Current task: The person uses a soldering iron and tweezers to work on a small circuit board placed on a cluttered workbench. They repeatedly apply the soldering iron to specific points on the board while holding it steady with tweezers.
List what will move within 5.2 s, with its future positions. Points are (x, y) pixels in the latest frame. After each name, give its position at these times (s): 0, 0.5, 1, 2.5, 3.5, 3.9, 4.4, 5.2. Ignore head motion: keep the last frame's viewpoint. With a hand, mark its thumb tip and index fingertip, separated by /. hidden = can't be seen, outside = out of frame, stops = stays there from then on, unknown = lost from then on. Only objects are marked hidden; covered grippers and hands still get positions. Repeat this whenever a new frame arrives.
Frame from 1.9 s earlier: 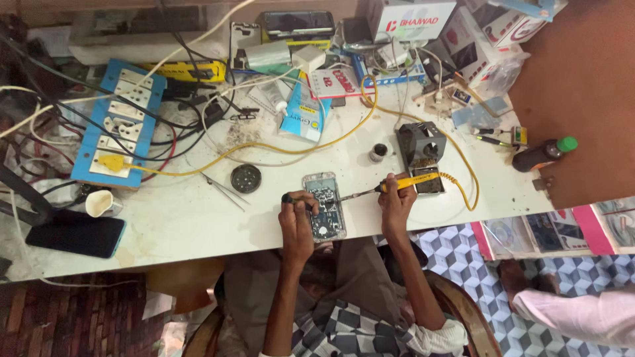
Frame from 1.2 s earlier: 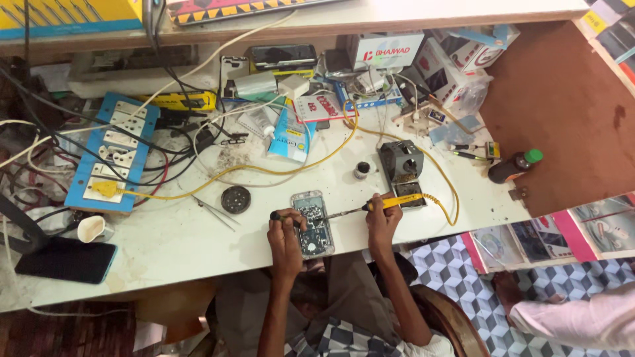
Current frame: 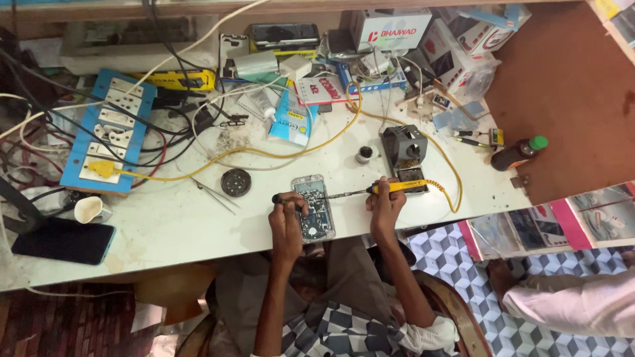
thin black-handled tool: (286, 201) (289, 204) (286, 204) (282, 197) (278, 192) (278, 191) (282, 187) (285, 192)
left hand: (290, 200)/(301, 201) (293, 203)/(304, 201) (291, 201)/(302, 200) (287, 199)/(298, 199) (282, 189)/(292, 190) (281, 190)/(292, 191) (285, 187)/(296, 189) (289, 190)/(299, 191)

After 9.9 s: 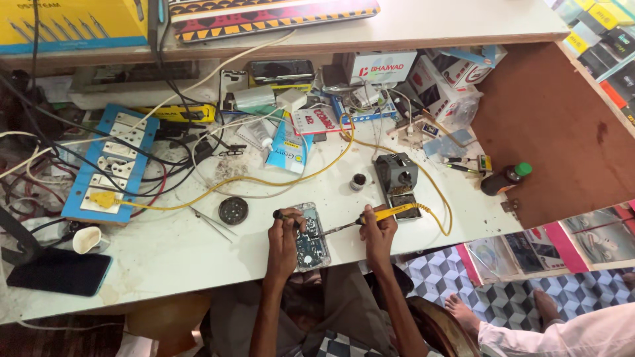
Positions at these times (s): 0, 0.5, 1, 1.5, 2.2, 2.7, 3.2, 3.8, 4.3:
left hand: (291, 217)/(300, 216) (290, 217)/(299, 216) (288, 215)/(299, 213) (291, 217)/(301, 217) (287, 218)/(297, 217) (287, 219)/(297, 217) (287, 219)/(297, 218) (286, 220)/(297, 218) (277, 221)/(291, 218)
right hand: (368, 207)/(367, 219) (371, 208)/(369, 220) (370, 206)/(368, 216) (370, 210)/(369, 220) (381, 207)/(375, 216) (378, 208)/(371, 217) stops

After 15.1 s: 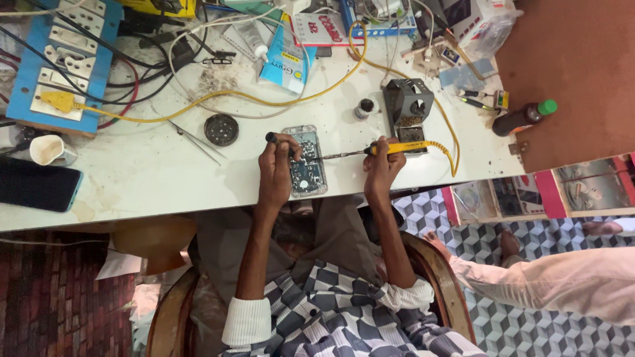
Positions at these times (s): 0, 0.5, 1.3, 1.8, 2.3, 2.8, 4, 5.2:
thin black-handled tool: (281, 143) (281, 140) (281, 143) (268, 133) (279, 137) (276, 138) (273, 140) (270, 138)
left hand: (285, 139)/(296, 144) (285, 139)/(297, 144) (285, 141)/(296, 147) (269, 134)/(283, 135) (285, 136)/(292, 136) (282, 138)/(291, 138) (279, 140)/(287, 140) (277, 139)/(285, 141)

